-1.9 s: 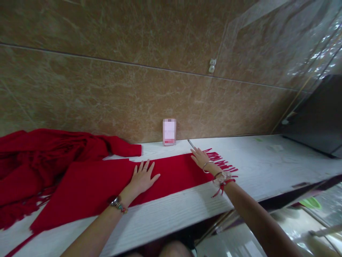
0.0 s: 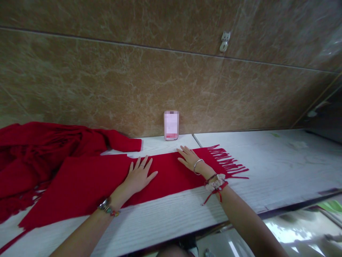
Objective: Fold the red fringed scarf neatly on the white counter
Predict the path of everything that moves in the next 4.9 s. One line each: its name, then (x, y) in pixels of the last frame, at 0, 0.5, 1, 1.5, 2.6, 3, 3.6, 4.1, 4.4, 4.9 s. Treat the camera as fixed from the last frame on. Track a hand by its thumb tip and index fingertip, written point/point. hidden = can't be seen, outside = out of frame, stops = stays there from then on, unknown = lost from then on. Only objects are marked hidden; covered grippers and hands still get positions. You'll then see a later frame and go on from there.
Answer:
red fringed scarf: (122, 177) (121, 177) (122, 178) (122, 178) (121, 178) (121, 177) (122, 178) (122, 176) (123, 176) (136, 181)
right hand: (178, 159)/(177, 150) (187, 155)/(187, 148) (180, 160)/(178, 152) (175, 162)/(174, 152) (182, 161)/(179, 153) (184, 159)/(184, 150) (194, 153)/(194, 146) (169, 170)/(167, 159) (176, 164)/(174, 155) (182, 158)/(180, 151)

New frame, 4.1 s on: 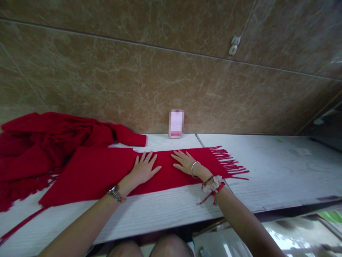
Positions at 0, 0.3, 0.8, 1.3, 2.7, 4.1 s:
red fringed scarf: (127, 168) (128, 168) (140, 174) (136, 172) (137, 176) (135, 180)
left hand: (159, 167)/(155, 155) (159, 167)/(156, 155) (145, 160)/(143, 151) (122, 154)/(124, 148) unknown
right hand: (172, 166)/(169, 156) (178, 161)/(176, 152) (184, 156)/(183, 149) (191, 151)/(188, 148) (217, 175)/(213, 177) (215, 180)/(200, 175)

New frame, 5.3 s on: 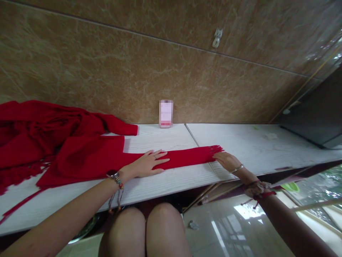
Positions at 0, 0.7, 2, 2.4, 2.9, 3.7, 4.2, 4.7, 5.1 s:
red fringed scarf: (131, 160) (131, 160) (131, 160) (131, 159) (131, 160) (142, 154) (140, 159) (142, 159) (145, 159)
left hand: (163, 171)/(169, 161) (164, 170)/(169, 161) (164, 170)/(169, 161) (164, 169)/(169, 160) (164, 167)/(169, 160) (169, 165)/(174, 157) (124, 167)/(132, 153) (103, 176)/(97, 152) (100, 178)/(103, 154)
right hand: (216, 158)/(210, 159) (217, 157)/(210, 158) (207, 154)/(203, 149) (180, 159)/(176, 151) (193, 155)/(189, 148) (208, 152)/(203, 148) (190, 150)/(184, 141) (167, 163)/(161, 154) (177, 159)/(171, 152)

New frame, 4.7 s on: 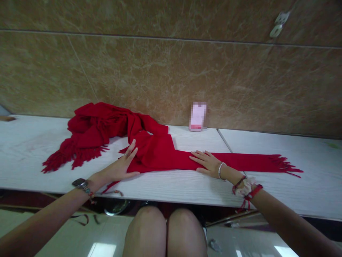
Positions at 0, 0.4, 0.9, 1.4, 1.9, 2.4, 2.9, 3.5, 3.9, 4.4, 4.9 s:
red fringed scarf: (171, 160) (173, 160) (171, 163) (171, 163) (169, 161) (167, 161) (165, 162) (163, 164) (164, 166) (165, 167) (162, 164)
left hand: (138, 169)/(137, 147) (136, 170)/(139, 149) (85, 170)/(99, 158) (122, 155)/(127, 146) (97, 149)/(99, 144) (120, 151)/(125, 144) (120, 148)/(124, 146) (105, 169)/(115, 168) (100, 172)/(116, 171) (150, 168)/(155, 159) (142, 168)/(152, 164)
right hand: (195, 169)/(189, 158) (207, 167)/(200, 157) (212, 165)/(204, 158) unknown

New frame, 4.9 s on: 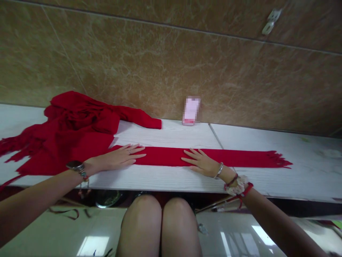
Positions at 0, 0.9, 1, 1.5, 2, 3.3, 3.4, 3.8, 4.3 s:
red fringed scarf: (155, 156) (156, 153) (156, 153) (147, 152) (149, 149) (146, 148) stops
left hand: (135, 160)/(145, 156) (142, 156)/(151, 151) (146, 155)/(153, 151) (178, 151)/(180, 141) (154, 145)/(159, 140) (196, 146)/(197, 141) stops
right hand: (189, 168)/(181, 159) (214, 157)/(208, 149) (216, 155)/(210, 148) (212, 151)/(205, 144) (206, 145)/(201, 139) (212, 146)/(210, 140) (217, 145)/(217, 139) (212, 144)/(208, 141) (211, 145)/(208, 138)

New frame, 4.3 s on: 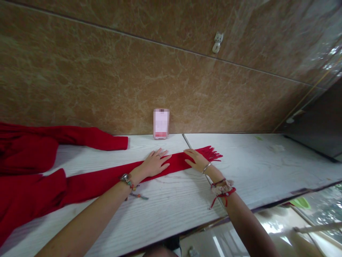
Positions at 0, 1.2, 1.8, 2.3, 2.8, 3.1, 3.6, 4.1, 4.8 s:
red fringed scarf: (103, 181) (103, 182) (102, 184) (99, 186) (97, 185) (92, 186) (88, 187) (94, 185) (102, 189)
left hand: (169, 164)/(171, 157) (173, 155)/(174, 156) (173, 148)/(178, 146) (175, 141)/(176, 142) (179, 131)/(181, 130) (173, 141)/(174, 137) (167, 148)/(169, 147) (168, 157)/(162, 155) (190, 173)/(193, 164)
right hand: (186, 159)/(182, 152) (180, 164)/(175, 162) (185, 159)/(175, 158) (191, 157)/(181, 155) (185, 138)/(183, 139) (186, 135)/(183, 134) (190, 119)/(188, 121) (196, 148)/(197, 154) (206, 150)/(205, 150)

